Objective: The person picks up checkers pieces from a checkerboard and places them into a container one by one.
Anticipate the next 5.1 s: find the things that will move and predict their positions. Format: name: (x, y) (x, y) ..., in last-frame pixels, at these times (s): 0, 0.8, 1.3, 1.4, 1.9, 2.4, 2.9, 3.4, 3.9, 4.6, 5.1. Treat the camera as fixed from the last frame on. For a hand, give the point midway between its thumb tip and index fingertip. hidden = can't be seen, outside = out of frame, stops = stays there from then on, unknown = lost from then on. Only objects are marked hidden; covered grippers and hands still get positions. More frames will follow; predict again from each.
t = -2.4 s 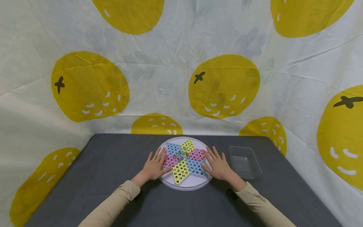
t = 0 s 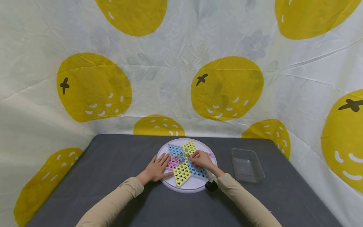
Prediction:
pale glass marble: (188, 157) (188, 157) (188, 157) (188, 158) (189, 157) (197, 160) (207, 160) (218, 159) (230, 158) (245, 158) (248, 159)
right hand: (194, 160) (194, 161) (194, 161) (194, 161) (194, 160) (201, 162) (212, 162) (222, 160) (235, 159) (250, 159) (254, 160)

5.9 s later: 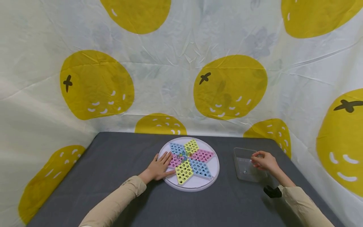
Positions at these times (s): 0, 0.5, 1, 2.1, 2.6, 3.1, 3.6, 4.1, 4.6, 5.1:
right hand: (256, 159) (252, 157) (245, 156) (217, 154) (206, 154) (199, 154) (195, 154) (192, 156) (194, 160) (194, 160)

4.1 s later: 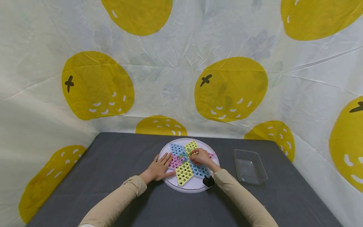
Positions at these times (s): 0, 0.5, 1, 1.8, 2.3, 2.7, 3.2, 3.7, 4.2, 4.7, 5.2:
amber glass marble: (189, 155) (191, 159) (191, 160) (194, 159) (199, 159) (206, 160) (215, 161) (229, 163) (240, 165) (248, 164) (253, 164)
right hand: (193, 157) (195, 160) (195, 161) (197, 161) (203, 160) (209, 161) (218, 162) (232, 163) (243, 164) (251, 165) (256, 165)

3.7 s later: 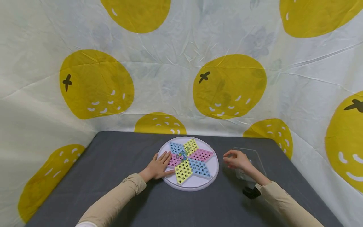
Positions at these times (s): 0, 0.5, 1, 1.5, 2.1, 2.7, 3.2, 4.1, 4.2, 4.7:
amber glass marble: (223, 157) (234, 159) (242, 158) (246, 159) (247, 159) (248, 159) (247, 177) stops
right hand: (227, 159) (239, 160) (247, 160) (252, 161) (253, 161) (253, 161) (253, 161) (245, 158) (243, 157) (231, 157)

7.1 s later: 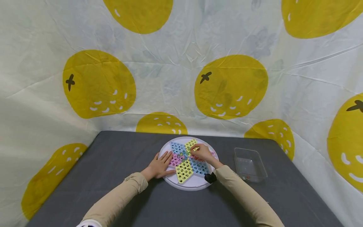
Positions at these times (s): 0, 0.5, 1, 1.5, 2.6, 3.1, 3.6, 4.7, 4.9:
green glass marble: (188, 148) (187, 150) (187, 151) (187, 151) (188, 151) (192, 153) (197, 154) (211, 159) (215, 160)
right hand: (193, 152) (190, 153) (189, 154) (189, 154) (191, 154) (195, 155) (200, 155) (215, 160) (219, 161)

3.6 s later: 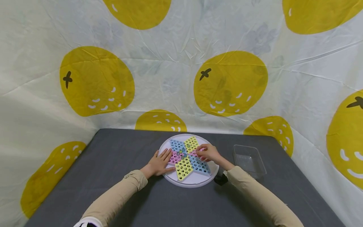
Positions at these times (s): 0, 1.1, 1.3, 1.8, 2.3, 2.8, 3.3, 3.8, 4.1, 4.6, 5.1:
green glass marble: (196, 151) (211, 156) (215, 157) (224, 159) (231, 160) (239, 159) (246, 157) (247, 157) (247, 156) (245, 168) hidden
right hand: (200, 153) (214, 158) (218, 159) (228, 161) (234, 161) (244, 161) (250, 159) (251, 158) (252, 158) (252, 158) (248, 157)

